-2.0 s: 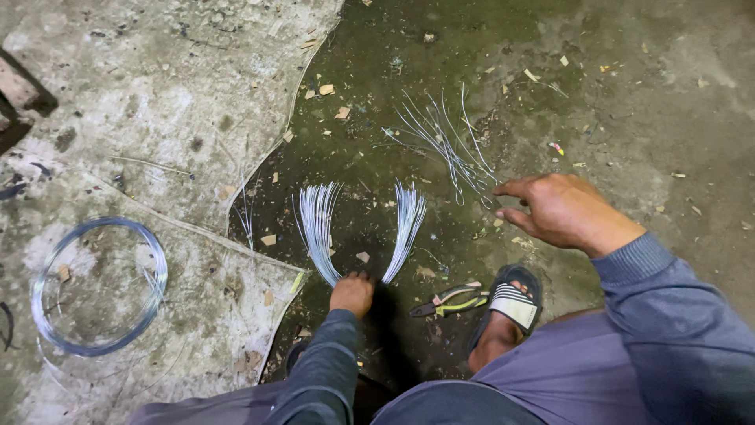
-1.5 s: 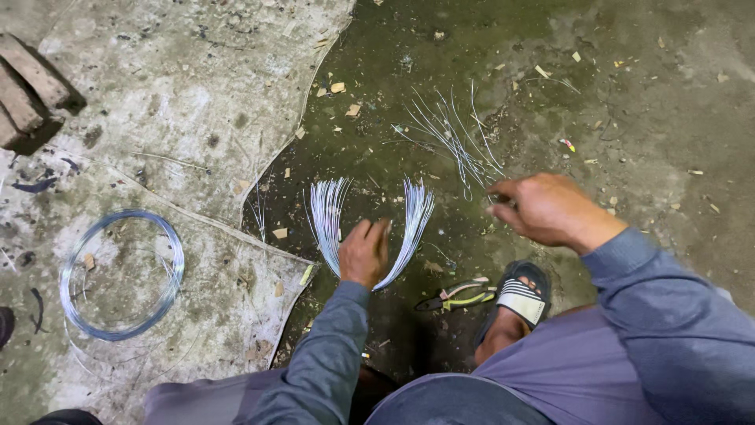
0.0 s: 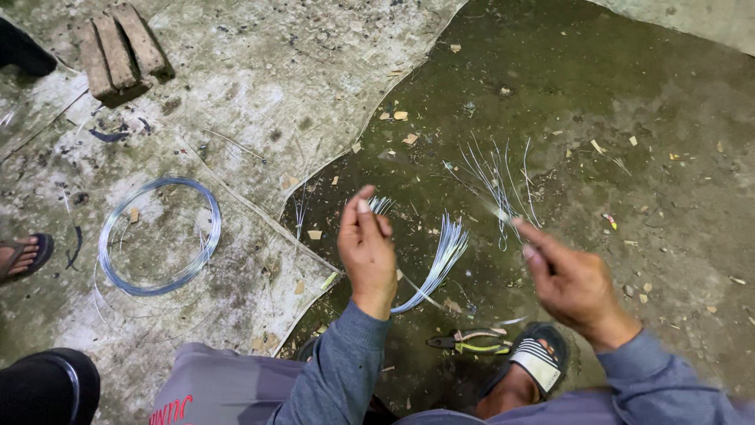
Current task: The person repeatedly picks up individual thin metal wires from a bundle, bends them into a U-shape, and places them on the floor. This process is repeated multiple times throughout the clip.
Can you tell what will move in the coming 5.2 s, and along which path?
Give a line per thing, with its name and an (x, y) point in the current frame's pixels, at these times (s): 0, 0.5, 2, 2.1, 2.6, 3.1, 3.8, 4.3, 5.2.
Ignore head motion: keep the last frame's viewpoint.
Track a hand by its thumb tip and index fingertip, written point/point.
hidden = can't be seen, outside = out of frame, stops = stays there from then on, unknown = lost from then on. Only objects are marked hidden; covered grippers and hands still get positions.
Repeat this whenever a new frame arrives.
thin metal wire: (454, 314) (457, 368) (472, 272) (457, 267) (447, 272) (429, 254) (429, 252) (462, 202) (443, 227)
left hand: (363, 206)/(369, 190) (407, 213)/(415, 203) (452, 234)/(461, 234) (427, 222)/(438, 223) (401, 213)/(414, 215) (321, 207)/(337, 208) (291, 211)/(304, 214) (454, 238)/(446, 226) (498, 265)/(500, 262)
right hand: (528, 251)/(522, 217) (461, 314)/(447, 303) (500, 254)/(508, 218) (466, 285)/(463, 261) (461, 286)/(459, 276) (522, 279)/(528, 271) (536, 283)/(542, 276) (529, 255)/(529, 255) (517, 275)/(506, 274)

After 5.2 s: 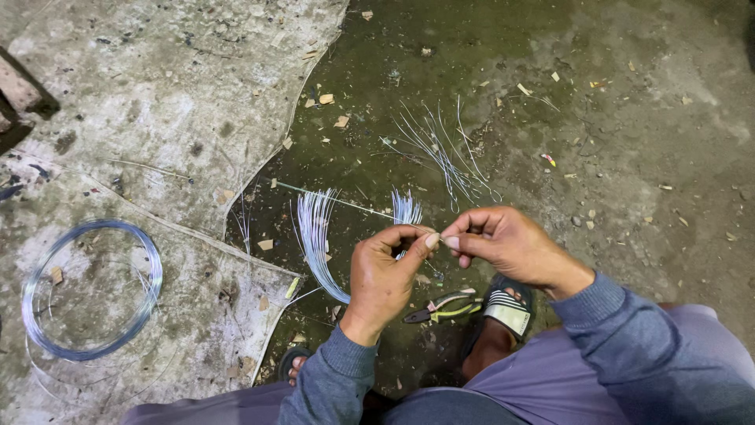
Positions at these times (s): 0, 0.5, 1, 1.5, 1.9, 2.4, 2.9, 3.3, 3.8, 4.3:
thin metal wire: (372, 211) (365, 201) (376, 199) (368, 203) (382, 187) (356, 181) (371, 186) (429, 225) (421, 235) (512, 212)
left hand: (432, 240)/(434, 235) (434, 244)/(431, 242) (434, 254)/(433, 270) (436, 255)/(428, 257) (437, 259)/(435, 274) (433, 256)/(426, 262) (445, 260)/(439, 264) (445, 275)/(439, 293) (432, 258)/(435, 230) (404, 264)/(408, 258)
right hand: (455, 242)/(446, 244) (447, 244)/(446, 247) (451, 272)/(451, 261) (456, 254)/(448, 258) (455, 265)/(452, 260) (466, 259)/(452, 251) (459, 257)/(454, 262) (461, 284)/(463, 274) (462, 249)/(464, 252) (606, 160)/(608, 184)

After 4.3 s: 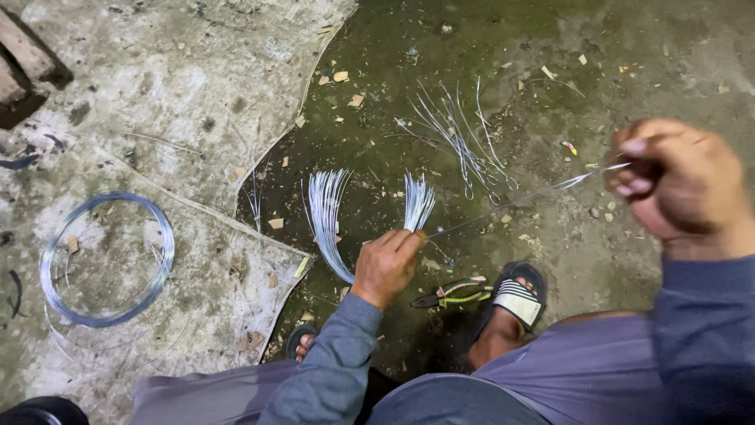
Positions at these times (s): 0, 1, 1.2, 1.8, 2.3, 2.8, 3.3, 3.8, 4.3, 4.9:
thin metal wire: (531, 197) (560, 132) hidden hidden hidden hidden hidden hidden hidden hidden
thin metal wire: hidden hidden hidden (371, 282) (393, 241) (489, 224) (492, 245) (395, 311) (394, 281) (437, 205)
left hand: (414, 246)/(419, 240) (351, 283)/(352, 266) (369, 291)/(371, 286) (371, 288)/(369, 292) (396, 231)/(394, 223) (434, 240)/(436, 226) (280, 202)/(269, 172) (281, 189)/(293, 167) (349, 192)/(360, 179) (428, 222)/(428, 210)
right hand: (637, 145)/(637, 170) (555, 150)/(566, 138) (528, 200)/(529, 170) (515, 199)/(511, 180) (477, 215)/(482, 208) (505, 171)/(496, 146) (520, 166)/(519, 126) (433, 249)/(414, 219) (413, 281)/(409, 265) (450, 211)/(450, 189)

